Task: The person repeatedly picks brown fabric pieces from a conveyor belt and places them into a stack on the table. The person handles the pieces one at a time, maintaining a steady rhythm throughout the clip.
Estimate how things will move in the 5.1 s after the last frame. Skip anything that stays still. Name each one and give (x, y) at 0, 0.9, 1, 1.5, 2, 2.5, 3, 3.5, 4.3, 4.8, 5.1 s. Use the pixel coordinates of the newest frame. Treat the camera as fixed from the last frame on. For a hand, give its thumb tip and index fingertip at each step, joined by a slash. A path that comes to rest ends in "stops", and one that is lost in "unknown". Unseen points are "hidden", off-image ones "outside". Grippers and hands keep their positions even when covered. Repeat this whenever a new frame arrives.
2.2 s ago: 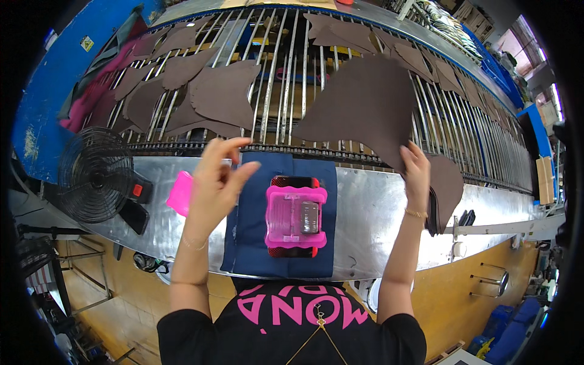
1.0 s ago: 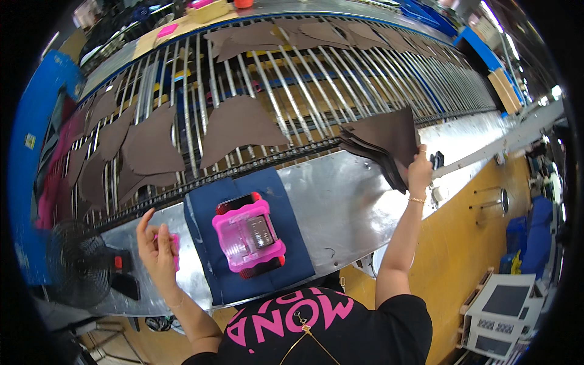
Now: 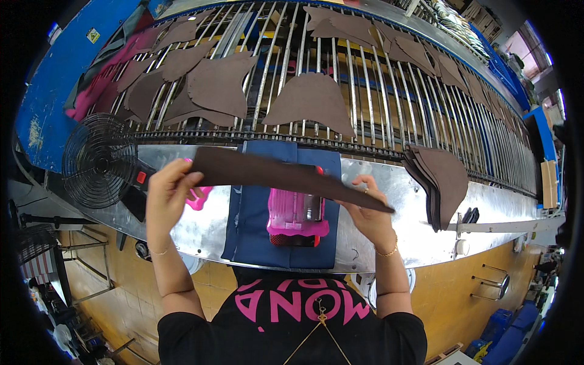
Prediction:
brown fabric piece: (287, 177) (453, 159) (414, 106) (301, 88) (283, 91) stops
brown fabric piece: (443, 178) (443, 178) (443, 178) (443, 178) (443, 178) (444, 179) (470, 160) (310, 93) (303, 182) (452, 229) (431, 175)
left hand: (195, 175)/(195, 171) (320, 131)/(320, 100) (247, 113)/(233, 85) (177, 165)/(166, 152) (214, 148)/(205, 129) (219, 153)/(209, 131) (220, 142)/(213, 122) (233, 141)/(234, 123) (226, 182)/(225, 175) (369, 222)/(404, 158) (397, 160)/(411, 133)
right hand: (340, 202)/(332, 191) (480, 182)/(483, 176) (453, 144)/(457, 136) (316, 100)/(325, 96) (447, 196)/(462, 203) (440, 205)/(450, 215) (464, 193)/(466, 191) (372, 157)/(367, 140) (359, 208)/(352, 197) (471, 240)/(473, 234) (485, 183)/(480, 174)

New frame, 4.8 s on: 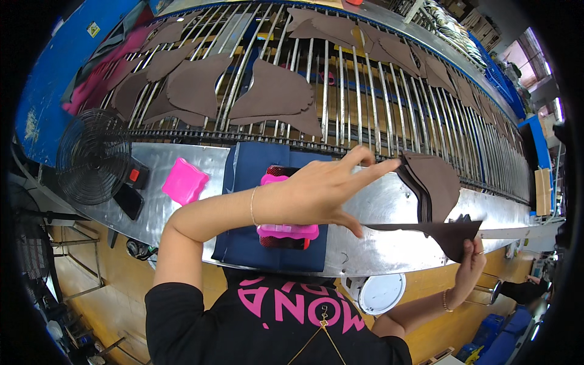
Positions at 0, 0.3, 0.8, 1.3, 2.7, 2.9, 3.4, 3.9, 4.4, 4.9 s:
brown fabric piece: (443, 235) (422, 181) (303, 73) (283, 78) (268, 77) (268, 77) (268, 77) (268, 77) (268, 77) hidden
brown fabric piece: (436, 181) (436, 181) (436, 181) (436, 181) (398, 110) (315, 99) (281, 159) (414, 219) (362, 92) (263, 87)
left hand: (359, 226)/(396, 164) (389, 165)/(403, 140) (276, 91)/(269, 85) (264, 90)/(253, 99) (281, 132)/(270, 96) (221, 130)/(221, 121) (194, 178)/(192, 171) (332, 212)/(329, 201) (311, 80)/(308, 72) (237, 87)/(220, 86)
right hand: (462, 245)/(463, 239) (476, 189)/(472, 180) (461, 176)/(470, 163) (442, 212)/(448, 213) (426, 177)/(425, 163) (358, 184)/(363, 165) (337, 210)/(341, 211) (429, 243)/(430, 241) (471, 179)/(477, 171) (435, 210)/(444, 214)

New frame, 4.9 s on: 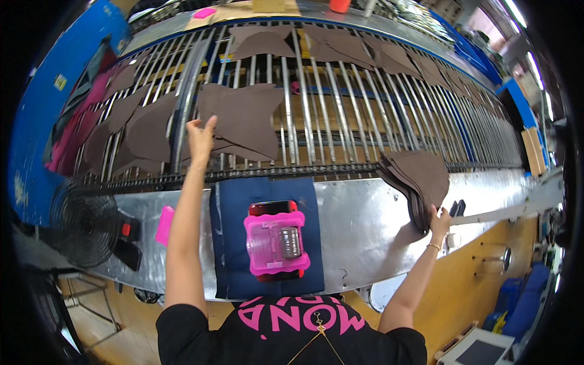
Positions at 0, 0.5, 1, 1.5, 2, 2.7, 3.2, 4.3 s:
brown fabric piece: (239, 114) (227, 118) stops
brown fabric piece: (423, 180) (432, 184) (434, 184) (331, 130) (243, 210) (430, 207) (334, 107) (180, 89)
left hand: (213, 120)/(197, 121) (181, 154)/(172, 148) (201, 165)/(192, 151) (230, 174)/(230, 154) (171, 228)/(171, 224) (339, 236)/(359, 182) (284, 107)/(286, 109) (167, 123)/(172, 136)
right hand: (431, 207)/(440, 208) (430, 207)/(442, 211) (442, 206)/(445, 202) (373, 199)/(371, 177) (316, 226)/(306, 225) (465, 231)/(466, 223) (465, 127)/(479, 98) (427, 211)/(436, 216)

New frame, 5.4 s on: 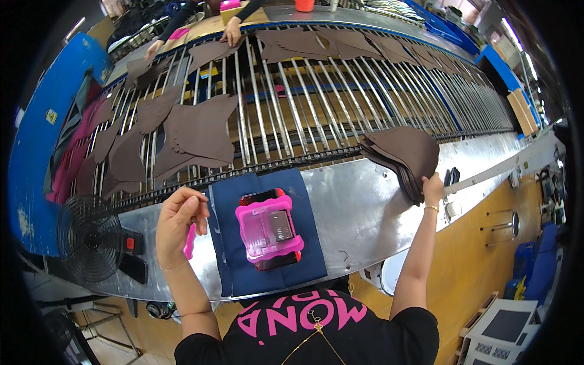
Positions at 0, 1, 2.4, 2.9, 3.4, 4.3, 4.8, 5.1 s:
brown fabric piece: (408, 151) (250, 233) (269, 126) stops
brown fabric piece: hidden (405, 151) (405, 151) (402, 151) (305, 99) (317, 203) (372, 195) (285, 92)
left hand: (192, 196)/(202, 200) (150, 240)/(150, 237) (173, 227)/(169, 215) (196, 207)/(194, 194) (220, 170)/(201, 145) (240, 215)/(241, 207) (318, 187)/(315, 174) (166, 177)/(155, 168)
right hand: (426, 179)/(432, 177) (296, 215)/(278, 214) (338, 127)/(347, 120) (422, 177)/(434, 177) (379, 153)/(380, 136) (354, 213)/(355, 210) (440, 175)/(443, 162) (349, 111)/(352, 112)

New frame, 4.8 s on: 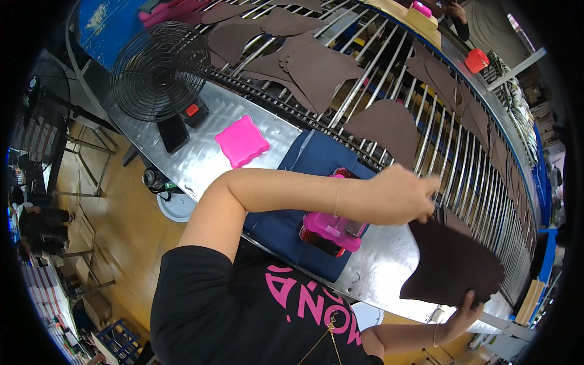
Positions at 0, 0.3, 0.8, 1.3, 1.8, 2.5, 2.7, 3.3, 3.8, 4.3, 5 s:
brown fabric piece: (452, 265) (453, 130) (354, 96) stops
brown fabric piece: (465, 245) (465, 245) (465, 245) (457, 244) (498, 217) (376, 136) (390, 197) (463, 246) (412, 117) (389, 118) (389, 118)
left hand: (414, 220)/(421, 209) (325, 93)/(318, 74) (256, 108)/(251, 92) (293, 112)/(294, 94) (323, 136)/(328, 114) (248, 126)/(247, 122) (286, 156)/(288, 153) (436, 244)/(444, 221) (390, 117)/(389, 104) (379, 131)/(368, 131) (312, 114)/(313, 114)
right hand: (469, 288)/(477, 281) (463, 184)/(463, 187) (418, 144)/(419, 151) (441, 266)/(447, 279) (475, 256)/(483, 251) (366, 210)/(370, 200) (387, 235)/(386, 226) (462, 293)/(463, 291) (442, 272)/(451, 277) (438, 266)/(443, 276) (442, 268)/(445, 276)

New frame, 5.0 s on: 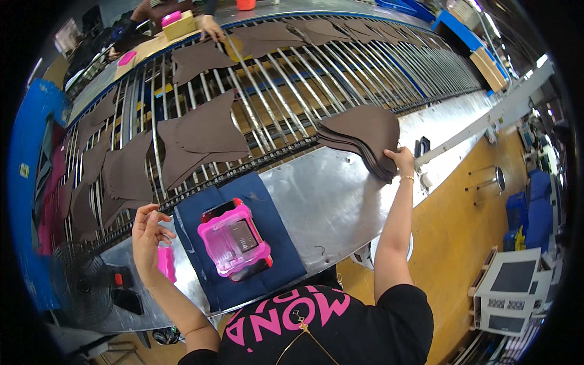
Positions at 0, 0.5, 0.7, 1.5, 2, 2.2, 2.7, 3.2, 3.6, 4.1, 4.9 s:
brown fabric piece: (367, 131) (261, 99) (190, 138) (308, 206) (348, 169) (309, 161) (178, 116) (174, 132) stops
brown fabric piece: hidden (317, 157) (317, 157) (317, 157) (317, 157) (317, 157) (317, 157) (317, 157) (365, 127) (242, 120) (201, 219)
left hand: (153, 211)/(157, 206) (178, 205)/(153, 177) (142, 225)/(131, 207) (222, 234)/(221, 226) (299, 193)/(292, 138) (276, 157)/(273, 152) (174, 140)/(173, 136) (160, 167)/(159, 169) (157, 186)/(154, 181) (168, 189)/(165, 178) (129, 265)/(127, 261)
right hand: (385, 153)/(396, 153) (326, 146)/(322, 138) (263, 186)/(256, 172) (341, 208)/(339, 203) (419, 157)/(417, 148) (393, 133)/(388, 113) (390, 148)/(398, 139) (378, 155)/(395, 153) (379, 154)/(392, 156) (382, 136)/(380, 125) (251, 227)/(239, 224)

